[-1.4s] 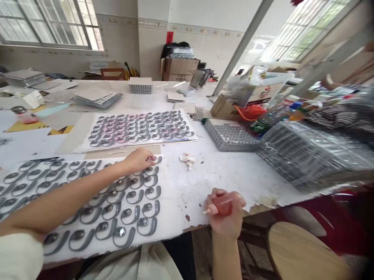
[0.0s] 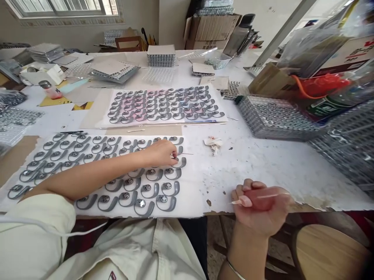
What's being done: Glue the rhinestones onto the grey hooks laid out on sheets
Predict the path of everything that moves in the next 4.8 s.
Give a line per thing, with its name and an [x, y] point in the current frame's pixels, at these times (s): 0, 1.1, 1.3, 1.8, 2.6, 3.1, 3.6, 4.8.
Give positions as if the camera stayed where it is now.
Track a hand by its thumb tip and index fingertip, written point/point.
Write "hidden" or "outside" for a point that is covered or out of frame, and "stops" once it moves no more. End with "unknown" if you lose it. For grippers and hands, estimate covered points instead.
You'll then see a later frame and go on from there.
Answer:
red glue squeeze bottle: hidden [265, 201] [264, 201] [266, 202] [263, 202] [264, 200] [266, 201] [222, 114]
pink pick tool: [180, 154] [174, 180] [177, 181] [171, 195] [141, 197] [145, 198] [152, 181] [167, 122]
left hand: [174, 161]/[172, 160] [167, 189]/[162, 186] [170, 188]/[166, 187] [163, 201]/[159, 197] [139, 205]/[143, 197] [140, 203]/[141, 201] [147, 189]/[144, 186] [171, 123]/[172, 123]

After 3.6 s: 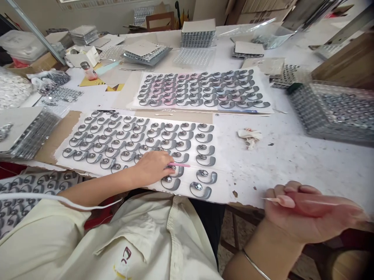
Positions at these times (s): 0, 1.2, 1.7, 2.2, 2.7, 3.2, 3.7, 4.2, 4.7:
red glue squeeze bottle: [317, 205] [275, 100] [242, 105] [246, 101] [239, 99] [228, 106] [225, 107] stops
pink pick tool: [178, 164] [199, 108] [189, 112] [192, 123] [192, 128] [188, 136] stops
left hand: [172, 170]/[170, 168] [203, 109]/[205, 109] [197, 112]/[201, 112] [202, 120]/[205, 121] [200, 124]/[203, 127] [199, 126]/[199, 131] stops
right hand: outside/[302, 193] [293, 79]/[276, 106] [253, 85]/[238, 106] [255, 78]/[249, 101] [236, 86]/[237, 103] [218, 100]/[218, 113] [214, 102]/[216, 114] [212, 102]/[214, 113] [211, 104]/[213, 114]

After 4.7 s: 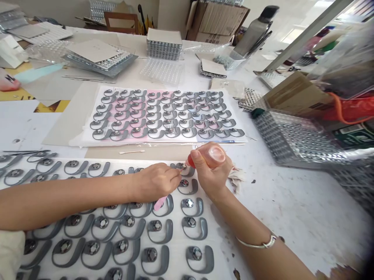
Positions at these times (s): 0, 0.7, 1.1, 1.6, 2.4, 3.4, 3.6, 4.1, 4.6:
pink pick tool: [164, 197] [164, 198] [163, 198] [164, 198] [164, 198] [166, 193] [166, 192] [167, 188] [167, 170]
right hand: [192, 149]/[195, 161] [205, 143]/[205, 157] [200, 145]/[202, 157] [197, 146]/[197, 161] [197, 148]/[199, 161] [196, 150]/[200, 162] [196, 151]/[199, 163] stops

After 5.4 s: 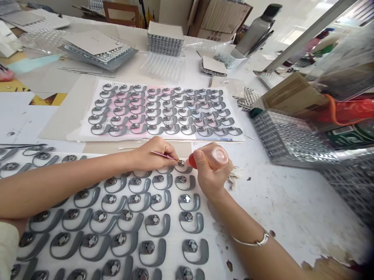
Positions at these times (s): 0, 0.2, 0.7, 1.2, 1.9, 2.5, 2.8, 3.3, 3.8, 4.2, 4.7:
red glue squeeze bottle: [210, 158] [210, 158] [209, 158] [256, 155] [227, 171] [209, 169] stops
pink pick tool: [165, 156] [165, 155] [165, 155] [165, 157] [164, 204] [162, 221] stops
left hand: [178, 164]/[178, 167] [178, 165]/[178, 167] [181, 166]/[178, 166] [178, 165]/[178, 165] [175, 195]/[181, 192] [177, 195]/[175, 197] stops
right hand: [195, 150]/[196, 161] [195, 150]/[195, 160] [195, 149]/[194, 161] [256, 139]/[244, 160] [215, 160]/[211, 173] [192, 161]/[196, 171] [191, 161]/[196, 172] [197, 160]/[199, 170] stops

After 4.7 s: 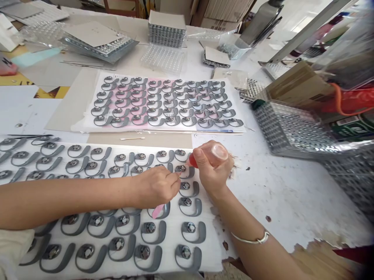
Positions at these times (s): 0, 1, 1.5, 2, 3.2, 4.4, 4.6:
red glue squeeze bottle: [210, 155] [212, 160] [211, 161] [211, 162] [210, 164] [270, 153] [257, 157]
pink pick tool: [162, 205] [162, 204] [162, 186] [164, 177] [162, 173] [149, 150] [160, 208]
left hand: [176, 181]/[175, 183] [176, 182]/[176, 183] [169, 179]/[175, 182] [175, 175]/[178, 180] [175, 174]/[179, 178] [168, 159]/[168, 158] [177, 202]/[182, 199]
right hand: [194, 149]/[198, 157] [193, 153]/[199, 162] [192, 155]/[198, 164] [192, 155]/[197, 164] [192, 155]/[195, 166] [289, 135]/[259, 152] [253, 150]/[239, 151]

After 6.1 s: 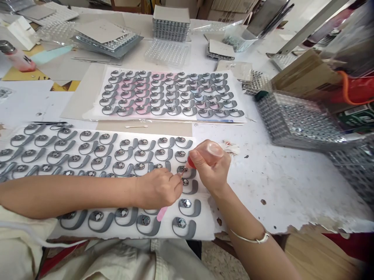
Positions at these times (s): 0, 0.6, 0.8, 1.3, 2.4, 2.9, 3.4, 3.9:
red glue squeeze bottle: [207, 154] [207, 153] [207, 154] [217, 153] [209, 153] [209, 155] stops
pink pick tool: [165, 207] [166, 207] [166, 207] [166, 207] [166, 207] [165, 206] [165, 191] [166, 180]
right hand: [190, 149]/[195, 160] [190, 149]/[194, 160] [190, 149]/[194, 159] [203, 145]/[204, 159] [193, 147]/[195, 160] [192, 149]/[196, 161] [191, 152]/[196, 163] [191, 154]/[196, 165]

